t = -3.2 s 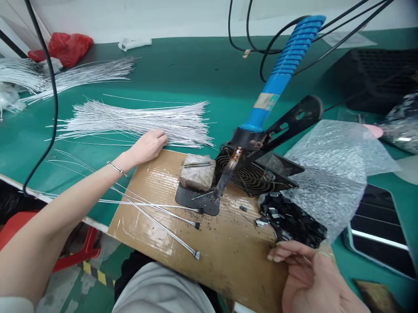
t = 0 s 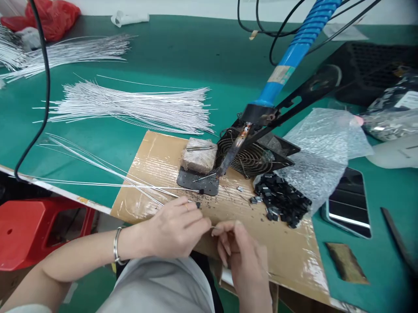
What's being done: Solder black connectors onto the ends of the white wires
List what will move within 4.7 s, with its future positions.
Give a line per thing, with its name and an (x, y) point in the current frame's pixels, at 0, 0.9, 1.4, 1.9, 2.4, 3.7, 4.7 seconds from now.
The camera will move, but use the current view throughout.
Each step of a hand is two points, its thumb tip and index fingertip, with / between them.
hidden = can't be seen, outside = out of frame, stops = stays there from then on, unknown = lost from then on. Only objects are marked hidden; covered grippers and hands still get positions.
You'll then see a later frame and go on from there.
pair of white wires: (134, 200) (146, 188) (148, 188) (148, 188) (147, 188) (143, 193) (143, 194)
thin silver solder wire: (238, 243) (233, 241) (242, 251) (241, 254) (255, 244) (239, 246) (240, 249)
left hand: (202, 225)/(208, 232) (203, 219)/(196, 224) (207, 220)/(199, 222) (208, 224)/(200, 228) (209, 225)/(196, 228) (207, 218)/(196, 224) (209, 220)/(197, 223)
right hand: (236, 221)/(216, 236) (211, 216)/(204, 230) (208, 223)/(201, 225) (208, 230)/(203, 234) (232, 224)/(226, 227) (216, 226)/(208, 216) (216, 227)/(208, 218)

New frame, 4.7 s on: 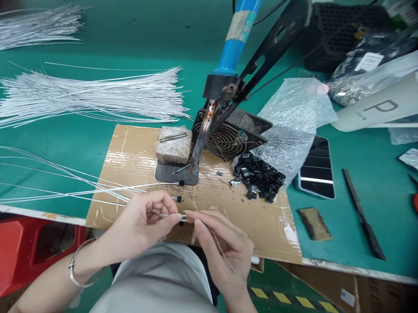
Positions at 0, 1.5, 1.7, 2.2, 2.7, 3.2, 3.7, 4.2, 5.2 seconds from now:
thin silver solder wire: (217, 240) (209, 228) (209, 228) (211, 222) (214, 228) (215, 224) (216, 223) (220, 222) (213, 220)
left hand: (185, 216)/(174, 221) (177, 213)/(175, 220) (179, 211)/(175, 220) (180, 204)/(175, 214) (177, 206)/(175, 216) (179, 209)/(176, 216) (182, 207)/(177, 215) stops
right hand: (194, 220)/(184, 214) (193, 212)/(186, 216) (194, 211)/(187, 216) (198, 208)/(186, 203) (187, 210)/(182, 213) (191, 210)/(187, 216) (192, 210)/(189, 219) (192, 212)/(194, 224) (196, 211)/(192, 217)

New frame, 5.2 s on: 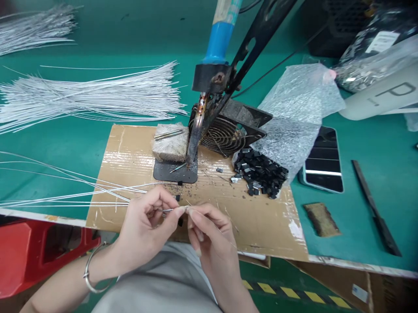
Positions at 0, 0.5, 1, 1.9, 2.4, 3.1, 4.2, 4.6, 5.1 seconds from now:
pair of white wires: (108, 204) (106, 207) (105, 189) (123, 185) (120, 189) (109, 189) (103, 188) (101, 185) (108, 182)
thin silver solder wire: (210, 219) (209, 215) (277, 223) (348, 198) (344, 195) (344, 196) (340, 192) (338, 189) (337, 188)
left hand: (181, 207)/(176, 216) (179, 203)/(176, 208) (154, 200)/(154, 195) (172, 197)/(160, 208) (179, 195)/(169, 208) (175, 196)/(164, 206) (186, 187)/(173, 193) stops
right hand: (192, 211)/(189, 216) (221, 204)/(191, 204) (294, 207)/(240, 199) (336, 199)/(314, 195) (333, 199)/(311, 195) (329, 199)/(313, 196) (321, 197)/(314, 199) (313, 196)/(314, 199) (312, 196)/(314, 199)

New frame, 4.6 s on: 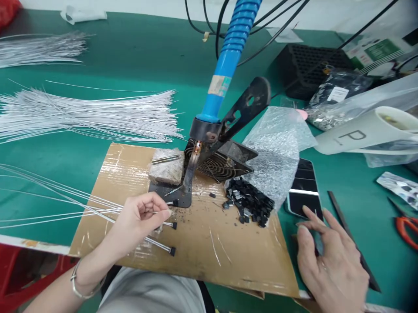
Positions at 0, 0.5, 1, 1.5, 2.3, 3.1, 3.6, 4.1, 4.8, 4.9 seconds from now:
pair of white wires: (95, 210) (102, 207) (102, 207) (102, 207) (106, 207) (108, 207) (108, 213) (113, 211) (109, 211) (109, 211)
left hand: (176, 212)/(167, 217) (179, 213)/(168, 217) (178, 212)/(168, 217) (175, 212)/(166, 217) (181, 211)/(168, 217) (177, 219)/(167, 224) (176, 217)/(167, 222) (180, 220)/(169, 224) (181, 216)/(169, 223) (181, 216)/(169, 222)

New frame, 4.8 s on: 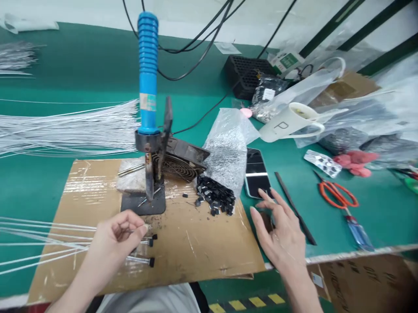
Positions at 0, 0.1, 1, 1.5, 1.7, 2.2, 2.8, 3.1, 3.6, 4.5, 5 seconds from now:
thin silver solder wire: (270, 202) (272, 202) (269, 203) (269, 203) (268, 202) (275, 202) (272, 202) (272, 203) (275, 204) (274, 203) (275, 211)
left hand: (154, 224)/(143, 234) (154, 224)/(143, 234) (151, 225)/(144, 235) (151, 223)/(145, 232) (151, 223)/(144, 232) (151, 227)/(138, 237) (149, 231)/(138, 242) (150, 230)/(141, 239) stops

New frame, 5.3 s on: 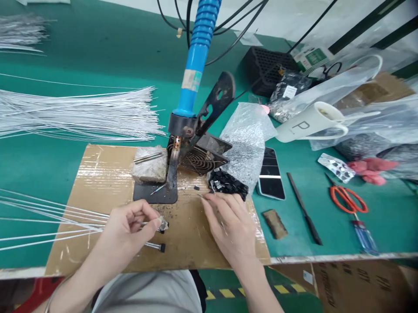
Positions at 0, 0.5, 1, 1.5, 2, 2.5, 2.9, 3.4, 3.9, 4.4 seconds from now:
pair of white wires: (85, 224) (81, 231) (84, 228) (85, 227) (87, 227) (87, 227) (86, 226) (85, 224) (88, 219) (88, 216)
thin silver solder wire: (221, 224) (219, 223) (214, 232) (206, 236) (199, 239) (199, 241) (197, 223) (187, 223) (197, 240) (197, 231)
small black connector: (197, 188) (197, 187) (184, 212) (173, 219) (167, 221) (167, 221) (170, 219) (169, 211) (169, 204) (168, 198)
left hand: (162, 221)/(154, 228) (160, 219)/(155, 229) (161, 216)/(155, 227) (162, 220)/(156, 227) (161, 218)/(160, 228) (163, 218)/(160, 227) (162, 217)/(161, 224) (162, 211)/(159, 218) (162, 203)/(163, 211) (161, 197)/(160, 205)
right hand: (208, 201)/(204, 199) (199, 191)/(196, 191) (186, 211)/(186, 211) (175, 213)/(174, 216) (169, 214)/(168, 219) (169, 216)/(165, 222) (196, 217)/(181, 200) (188, 220)/(188, 231) (182, 216)/(184, 229) (182, 208)/(184, 222)

